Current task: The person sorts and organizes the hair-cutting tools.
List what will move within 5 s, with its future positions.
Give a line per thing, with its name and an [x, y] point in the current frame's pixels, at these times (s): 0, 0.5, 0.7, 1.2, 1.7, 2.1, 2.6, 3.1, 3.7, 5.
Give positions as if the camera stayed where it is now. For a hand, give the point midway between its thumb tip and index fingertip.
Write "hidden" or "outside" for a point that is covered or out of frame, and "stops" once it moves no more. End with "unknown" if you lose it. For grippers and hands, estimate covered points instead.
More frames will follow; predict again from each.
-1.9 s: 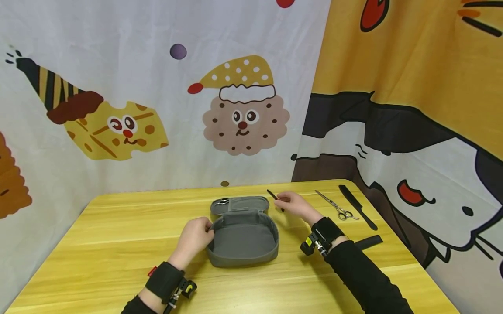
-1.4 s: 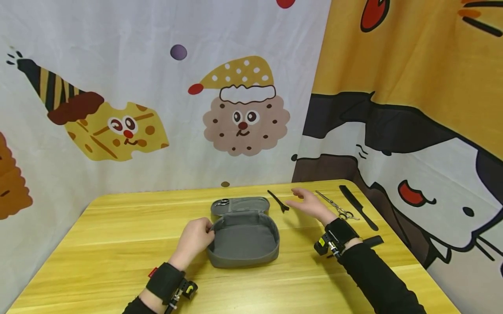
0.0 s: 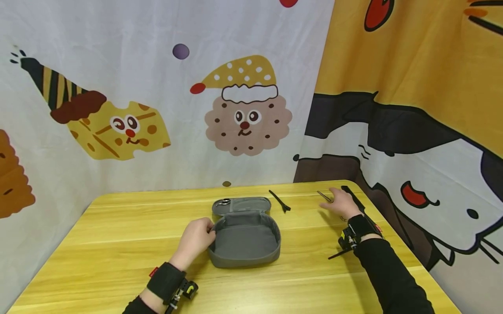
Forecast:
silver hair scissors: [330, 201] [331, 202] [332, 202] [331, 203] [329, 203] [329, 204] [329, 202] [328, 199] [313, 189] [284, 190]
left hand: [214, 234] [214, 233] [214, 233] [214, 233] [214, 233] [214, 234] [214, 234] [214, 234] [214, 233] [233, 214]
right hand: [328, 197] [331, 204] [332, 206] [336, 205] [337, 209] [337, 212] [337, 207] [334, 200] [318, 186] [294, 185]

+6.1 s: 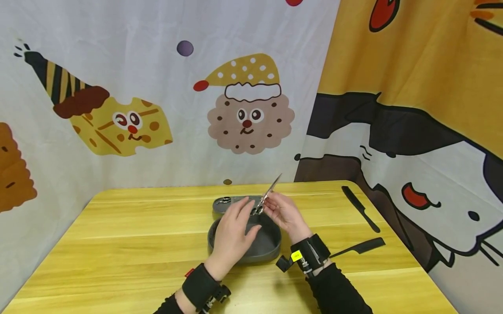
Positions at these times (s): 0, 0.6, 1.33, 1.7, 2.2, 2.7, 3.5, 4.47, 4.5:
silver hair scissors: [266, 196] [262, 198] [257, 201] [255, 201] [254, 200] [249, 196] [237, 199] [228, 206] [228, 206]
left hand: [258, 215] [258, 214] [250, 211] [247, 208] [245, 207] [237, 205] [224, 208] [214, 213] [214, 213]
right hand: [268, 194] [263, 197] [262, 198] [263, 198] [263, 198] [268, 191] [283, 191] [281, 199] [281, 199]

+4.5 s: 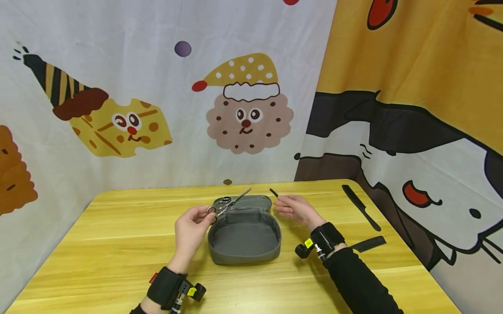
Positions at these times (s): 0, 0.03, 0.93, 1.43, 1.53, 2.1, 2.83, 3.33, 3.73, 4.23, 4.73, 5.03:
silver hair scissors: [227, 206] [227, 206] [219, 212] [215, 213] [214, 213] [205, 212] [200, 211] [203, 211] [205, 210] [210, 207] [213, 205] [215, 205]
left hand: [214, 213] [214, 213] [206, 216] [202, 217] [201, 217] [189, 215] [182, 214] [186, 212] [190, 210] [196, 206] [198, 204] [201, 203]
right hand: [281, 198] [281, 198] [271, 202] [270, 203] [270, 202] [271, 198] [269, 194] stops

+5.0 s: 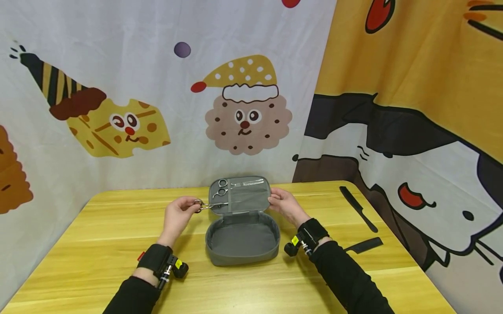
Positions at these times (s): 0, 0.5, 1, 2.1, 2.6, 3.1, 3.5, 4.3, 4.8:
silver hair scissors: [214, 206] [220, 205] [222, 204] [224, 204] [227, 206] [230, 206] [232, 205] [236, 205] [238, 205]
left hand: [199, 204] [207, 205] [208, 206] [209, 206] [215, 206] [220, 204] [220, 203] [223, 203] [224, 203]

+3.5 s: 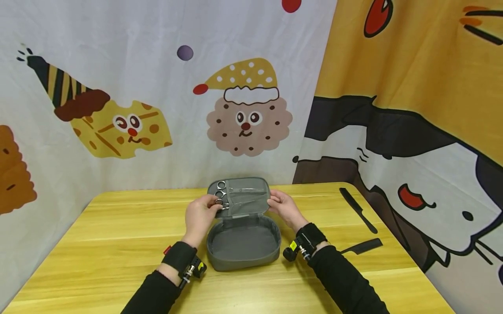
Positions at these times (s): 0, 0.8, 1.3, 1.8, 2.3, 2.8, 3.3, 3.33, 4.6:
left hand: [221, 204] [224, 203] [225, 203] [223, 203] [218, 200] [210, 205] [214, 208] stops

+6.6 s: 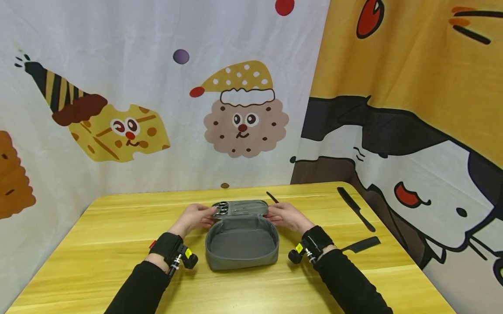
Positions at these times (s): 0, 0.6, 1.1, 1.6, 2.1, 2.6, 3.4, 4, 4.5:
left hand: [214, 211] [207, 213] [201, 215] [204, 220] [215, 228] [224, 236] [238, 246] unknown
right hand: [270, 209] [279, 209] [295, 209] [315, 211] [332, 223] [346, 239] [354, 247] stops

